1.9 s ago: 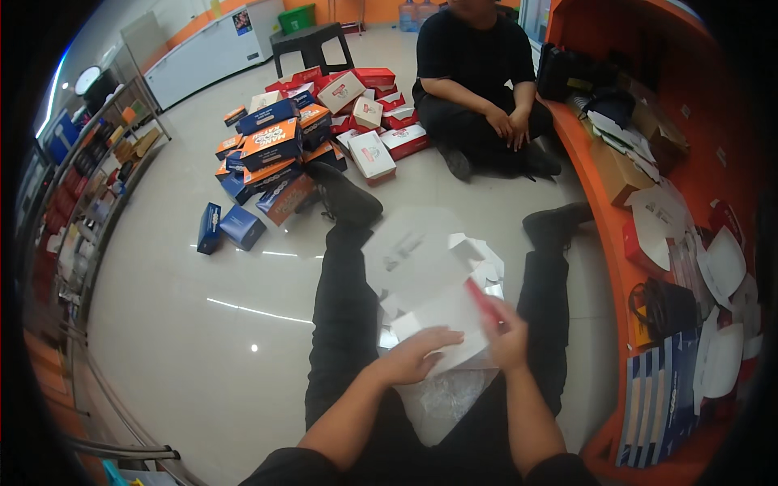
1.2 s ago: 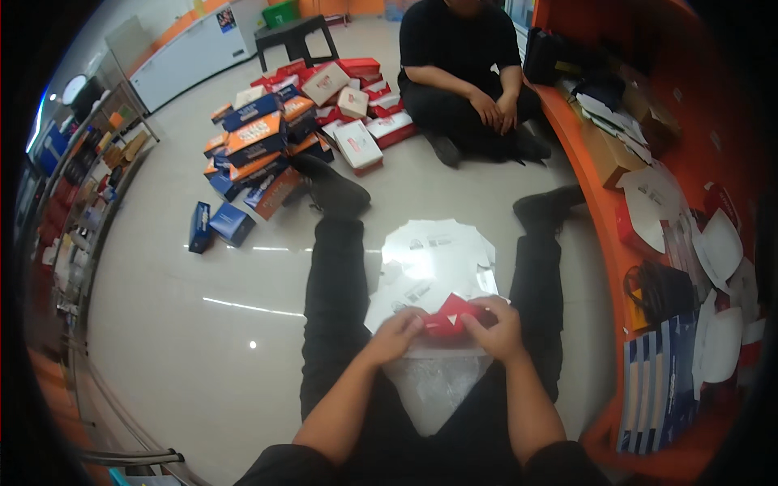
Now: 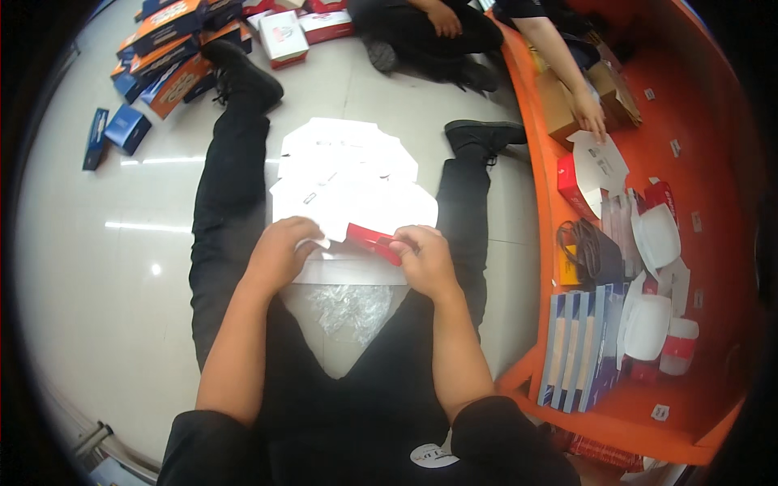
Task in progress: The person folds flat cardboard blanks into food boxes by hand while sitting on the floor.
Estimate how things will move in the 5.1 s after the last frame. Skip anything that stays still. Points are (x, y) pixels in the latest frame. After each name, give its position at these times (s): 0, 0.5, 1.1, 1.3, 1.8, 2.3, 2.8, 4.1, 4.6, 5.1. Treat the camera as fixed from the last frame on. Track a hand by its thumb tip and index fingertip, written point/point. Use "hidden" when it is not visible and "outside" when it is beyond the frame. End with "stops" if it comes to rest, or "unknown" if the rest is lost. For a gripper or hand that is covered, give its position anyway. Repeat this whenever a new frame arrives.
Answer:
red and white Si Paman box blank: (355, 219) (353, 211) (357, 212) (354, 214) (354, 209) (354, 203) (348, 203) (345, 210) (336, 219) (337, 223)
left hand: (314, 244)/(320, 228) (339, 244)/(338, 235) (333, 242)/(339, 240) (336, 251)/(346, 248) (332, 241)/(347, 234) (325, 232)/(339, 226) (325, 238)/(338, 232) (330, 239)/(318, 212) (338, 254)/(341, 225) (343, 257)/(346, 232)
right hand: (396, 238)/(397, 236) (377, 249)/(376, 248) (376, 253)/(372, 251) (372, 253)/(369, 251) (372, 247)/(370, 245) (365, 248)/(363, 245) (365, 247)/(360, 244) (436, 203)/(428, 195) (367, 228)/(371, 203) (373, 225)/(388, 207)

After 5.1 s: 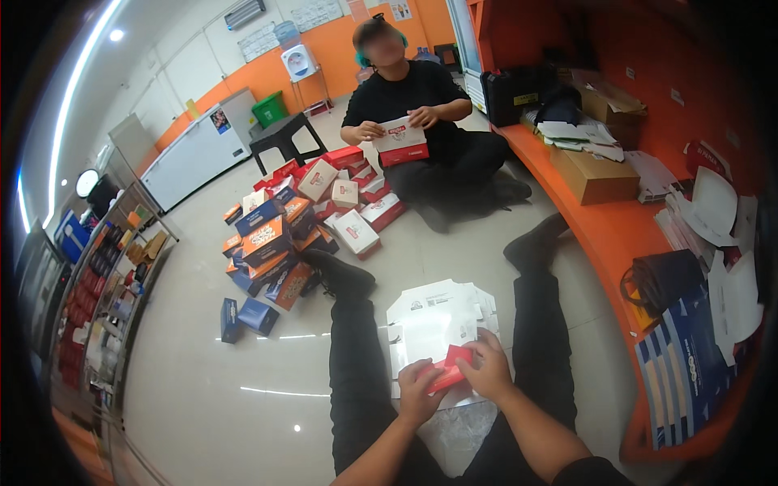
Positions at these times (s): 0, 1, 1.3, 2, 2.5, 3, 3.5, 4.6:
red and white Si Paman box blank: (446, 362) (433, 353) (432, 354) (462, 380) (449, 308) stops
left hand: (447, 385)/(442, 367) (449, 394)/(443, 381) (450, 400)/(440, 388) (467, 408)/(476, 389) (458, 433)/(457, 417) (444, 427)/(439, 407) (416, 411)/(417, 402) (426, 416)/(427, 405)
right hand: (460, 356)/(468, 339) (466, 375)/(466, 374) (464, 379)/(465, 378) (485, 420)/(484, 393) (552, 443)/(554, 432) unknown

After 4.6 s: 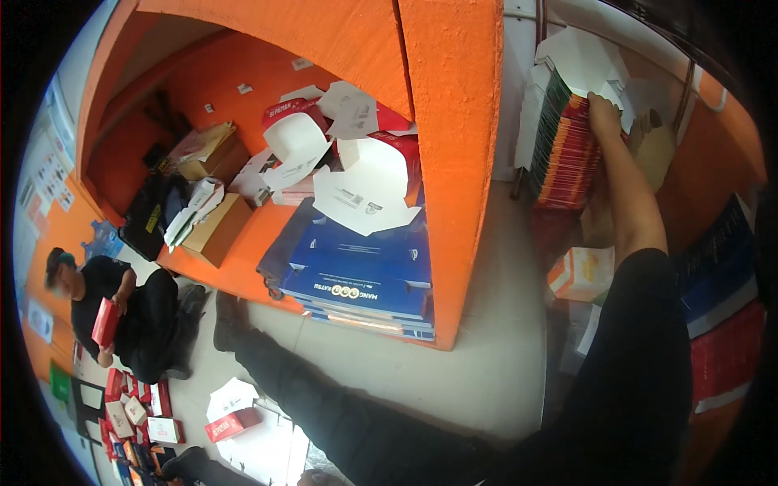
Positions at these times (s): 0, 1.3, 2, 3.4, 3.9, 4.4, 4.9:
stack of nested green and red boxes: (562, 180) hidden hidden (637, 213) (531, 333) (205, 392) (172, 348)
stack of nested green and red boxes: (569, 115) hidden hidden (484, 409) (495, 413) (466, 388) (464, 395)
left hand: (326, 476)/(319, 471) (335, 462)/(332, 461) (342, 470)/(332, 464) (419, 428)/(393, 388) (442, 448)/(439, 416) (439, 425)/(435, 400) (434, 422)/(441, 408)
right hand: (593, 99)/(591, 99) (593, 95)/(602, 81) (573, 120)/(576, 108) (650, 248)/(657, 230) (596, 362)/(585, 335) (265, 397)/(247, 391) (207, 354)/(190, 343)

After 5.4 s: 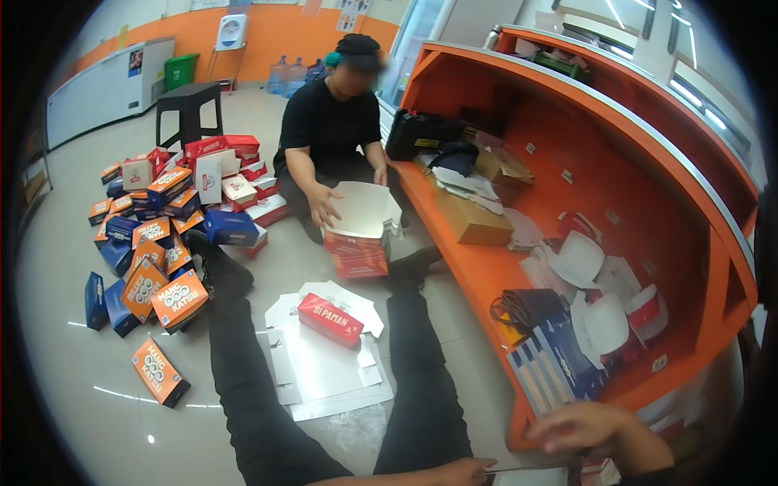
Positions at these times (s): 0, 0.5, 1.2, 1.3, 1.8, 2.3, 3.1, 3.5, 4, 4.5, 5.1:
stack of nested green and red boxes: (532, 477) (536, 475) (552, 462) (577, 464) (601, 428) (547, 397) (522, 252) (494, 181) (489, 197) stops
left hand: (486, 477)/(497, 460) (503, 470)/(502, 464) (525, 460)/(515, 461) (562, 457)/(545, 461) (586, 477)/(585, 439) (536, 410)/(532, 369) (368, 379)/(360, 364) (314, 373)/(299, 362) (308, 380)/(284, 364) (311, 375)/(290, 361) (279, 344)/(267, 342)
right hand: (549, 446)/(533, 436) outside (567, 474)/(589, 461) (578, 480)/(599, 469) (573, 471)/(582, 462) (563, 438)/(548, 426) (501, 291)/(497, 277) (525, 213)/(511, 218) (386, 309)/(384, 307) (349, 347)/(375, 313) (360, 344)/(372, 320)

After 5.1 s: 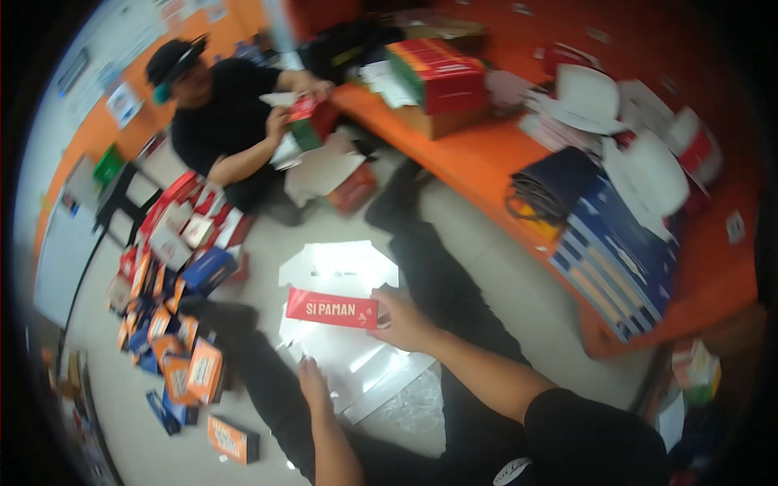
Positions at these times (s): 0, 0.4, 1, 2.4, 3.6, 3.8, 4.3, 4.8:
red and white Si Paman box blank: (334, 300) (689, 138) (685, 177) stops
red and white flat box blank: (353, 355) (353, 355) (351, 330) (336, 313) (338, 329) (320, 334) (308, 344) (310, 342)
left hand: (310, 356)/(304, 355) (344, 360)/(317, 362) (353, 367)/(324, 370) (341, 351)/(313, 351) (358, 343)/(334, 342) (354, 341)/(352, 338) (326, 341)/(330, 332) (358, 344)/(352, 326)
right hand: (373, 327)/(373, 293) (589, 198)/(652, 197) (398, 333)/(399, 306) (395, 289)/(397, 280) (389, 329)/(376, 317) (383, 362)/(362, 354) (371, 358)/(356, 351) (369, 352)/(359, 344)

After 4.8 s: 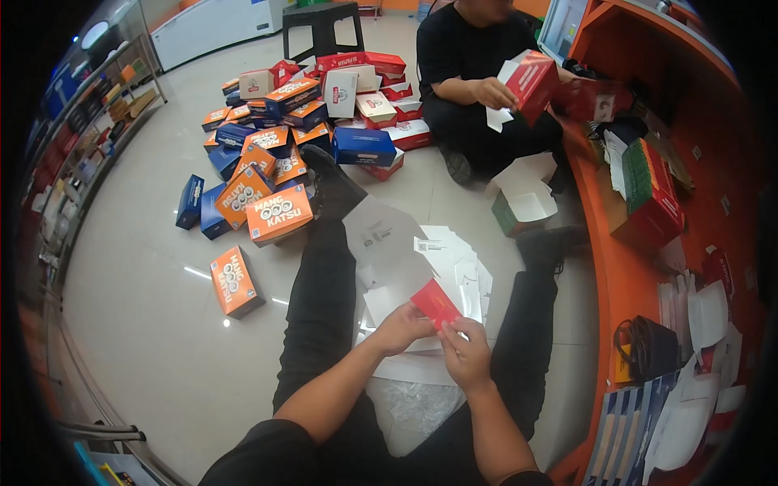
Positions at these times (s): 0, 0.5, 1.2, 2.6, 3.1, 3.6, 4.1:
red and white flat box blank: (407, 282) (409, 277) (414, 287) (302, 380) (265, 417) (271, 422) (269, 413)
left hand: (436, 318)/(442, 300) (436, 312)/(440, 291) (452, 331)/(452, 298) (303, 460)/(331, 436) (292, 423)/(289, 411) (296, 423)/(301, 417) (304, 426)/(304, 425)
right hand: (441, 333)/(442, 321) (444, 335)/(443, 326) (462, 346)/(466, 334) (365, 333)/(348, 340) (331, 432)/(322, 418) (319, 435)/(312, 427) (326, 432)/(311, 431)

